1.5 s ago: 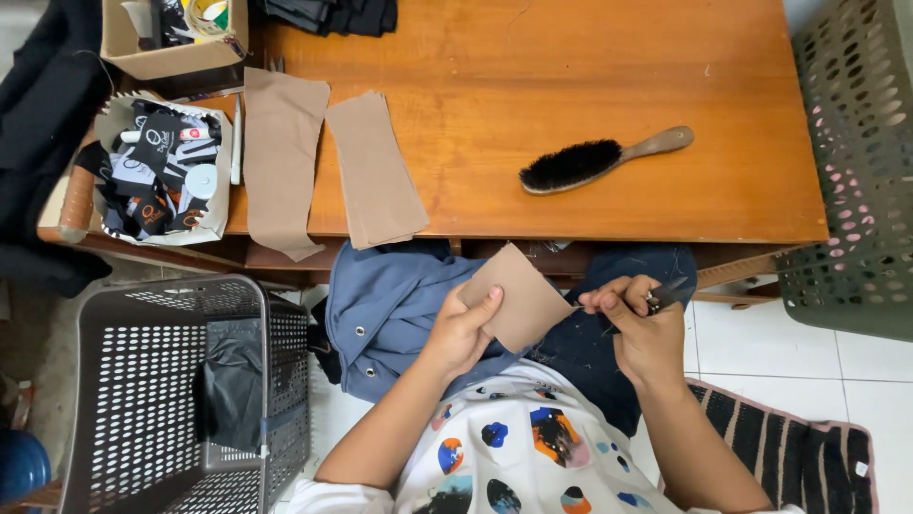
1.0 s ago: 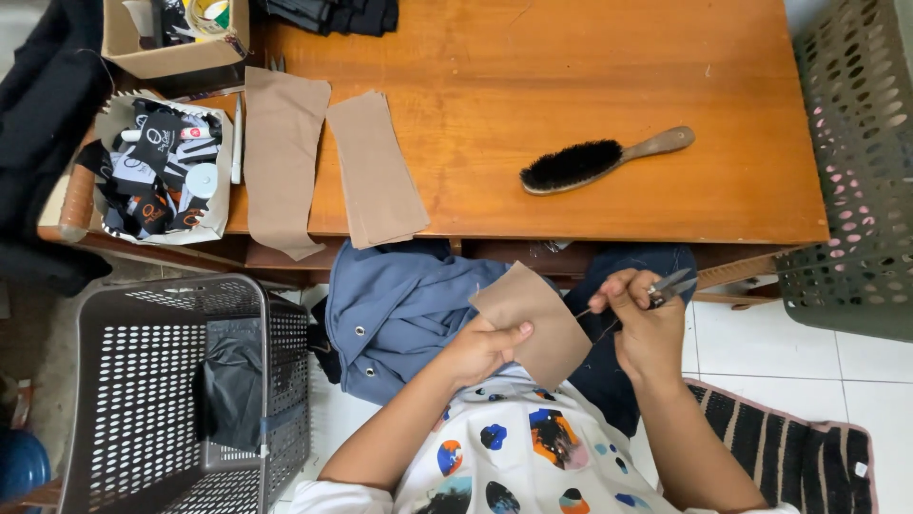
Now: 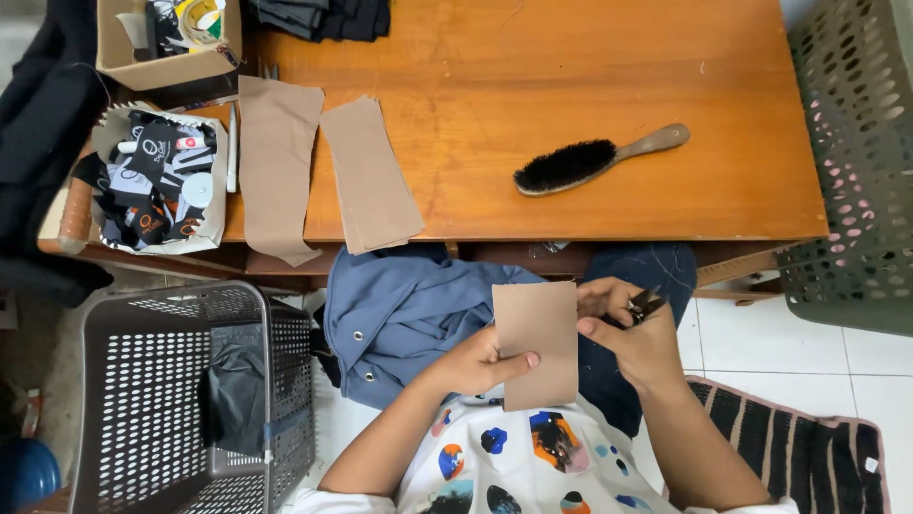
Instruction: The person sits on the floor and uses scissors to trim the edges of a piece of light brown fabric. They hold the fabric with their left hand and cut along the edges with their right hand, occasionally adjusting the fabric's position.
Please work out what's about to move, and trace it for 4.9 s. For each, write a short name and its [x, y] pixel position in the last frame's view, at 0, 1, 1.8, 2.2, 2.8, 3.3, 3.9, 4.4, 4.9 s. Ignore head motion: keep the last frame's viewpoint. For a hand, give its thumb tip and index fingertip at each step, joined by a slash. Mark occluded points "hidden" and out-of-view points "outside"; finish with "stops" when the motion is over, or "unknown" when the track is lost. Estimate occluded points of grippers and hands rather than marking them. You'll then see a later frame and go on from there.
light brown fabric piece: [538, 340] [523, 328] [517, 316] [472, 284] [404, 276] [520, 336] stops
small black scissors: [643, 307] [643, 288] [622, 297] [672, 285] [791, 279] [626, 302] [649, 299] [614, 313] [617, 306]
left hand: [539, 355]/[550, 346] [536, 319]/[538, 322] [542, 330]/[533, 303] [484, 282]/[466, 261] [412, 267]/[415, 252] [542, 338]/[537, 334] [524, 329]/[525, 321] stops
right hand: [574, 321]/[630, 330] [582, 288]/[625, 316] [568, 302]/[612, 322] [626, 286]/[662, 306] [726, 272]/[775, 295] [565, 320]/[619, 330] [595, 289]/[634, 322] [557, 329]/[608, 337] [559, 325]/[606, 335]

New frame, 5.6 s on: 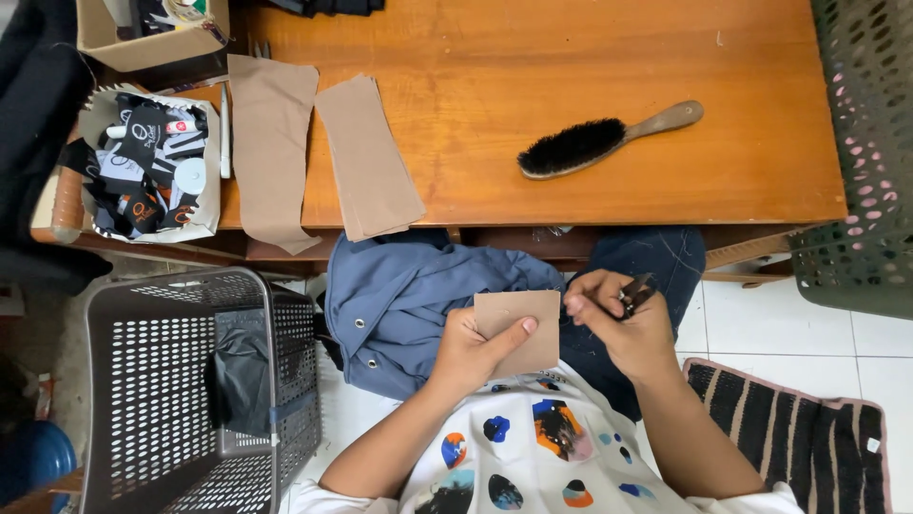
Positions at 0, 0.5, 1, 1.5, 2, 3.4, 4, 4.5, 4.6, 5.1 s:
light brown fabric piece: [518, 328] [508, 339] stops
small black scissors: [633, 294] [559, 340] [552, 352] [550, 352] [548, 355] [550, 355] [550, 355] [551, 351] [552, 351] [550, 343]
left hand: [534, 324]/[533, 313] [525, 318]/[521, 312] [529, 317]/[518, 311] [529, 317]/[516, 309] [525, 319]/[513, 313] [528, 321]/[515, 315] [530, 323]/[516, 313] stops
right hand: [572, 302]/[619, 323] [566, 319]/[531, 343] [558, 327]/[522, 353] [565, 322]/[530, 340] [566, 323]/[547, 361] [567, 320]/[560, 364] [563, 313]/[553, 361] [566, 312]/[548, 362] [566, 312]/[549, 362] [560, 306]/[543, 361]

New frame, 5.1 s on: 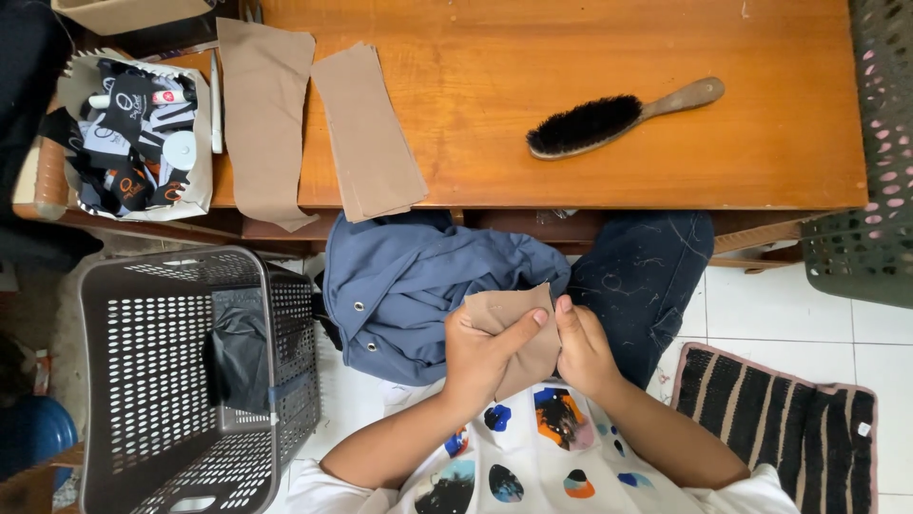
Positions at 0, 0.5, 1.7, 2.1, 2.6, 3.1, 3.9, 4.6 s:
light brown fabric piece: [516, 333] [520, 334] [519, 334] [513, 326] [499, 295] [534, 331] [530, 322] [486, 302]
small black scissors: [558, 331] [557, 326] [559, 328] [563, 320] [587, 285] [600, 285] [608, 290] [611, 323]
left hand: [542, 314]/[529, 302] [547, 316]/[531, 295] [546, 310]/[532, 295] [533, 299]/[525, 296] [473, 277]/[495, 274] [560, 441]/[559, 388] [518, 317]/[531, 314] [496, 313]/[512, 273]
right hand: [569, 294]/[550, 350] [577, 293]/[560, 344] [574, 289]/[549, 342] [585, 278]/[541, 317] [556, 284]/[554, 293] [557, 296]/[588, 310] [565, 291]/[597, 316] [546, 333]/[596, 353]

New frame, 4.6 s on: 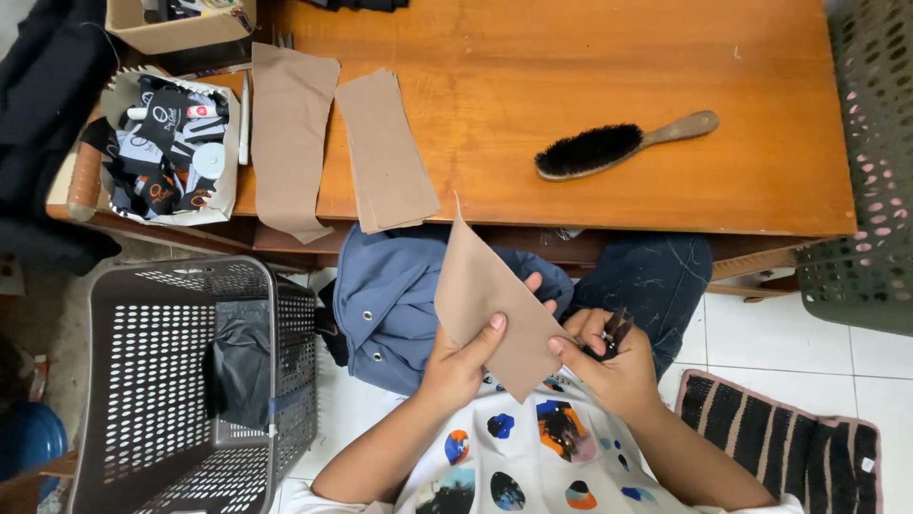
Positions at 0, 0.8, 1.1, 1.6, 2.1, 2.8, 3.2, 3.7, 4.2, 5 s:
small black scissors: [613, 333] [569, 360] [565, 367] [557, 368] [556, 370] [559, 370] [558, 371] [558, 358] stops
left hand: [506, 317]/[522, 279] [529, 339]/[502, 289] [527, 341]/[502, 289] [524, 344]/[495, 294] [526, 342]/[496, 289] [519, 338]/[493, 289] [519, 340]/[494, 290] [530, 345]/[507, 297] [529, 339]/[504, 302] [525, 338]/[504, 306]
right hand: [551, 342]/[598, 362] [567, 333]/[552, 377] [563, 336]/[555, 383] [552, 333]/[552, 384] [552, 330]/[551, 383] [551, 334]/[553, 383] [550, 330]/[552, 382] [559, 326]/[548, 377] [554, 329]/[542, 383] [549, 329]/[550, 396]

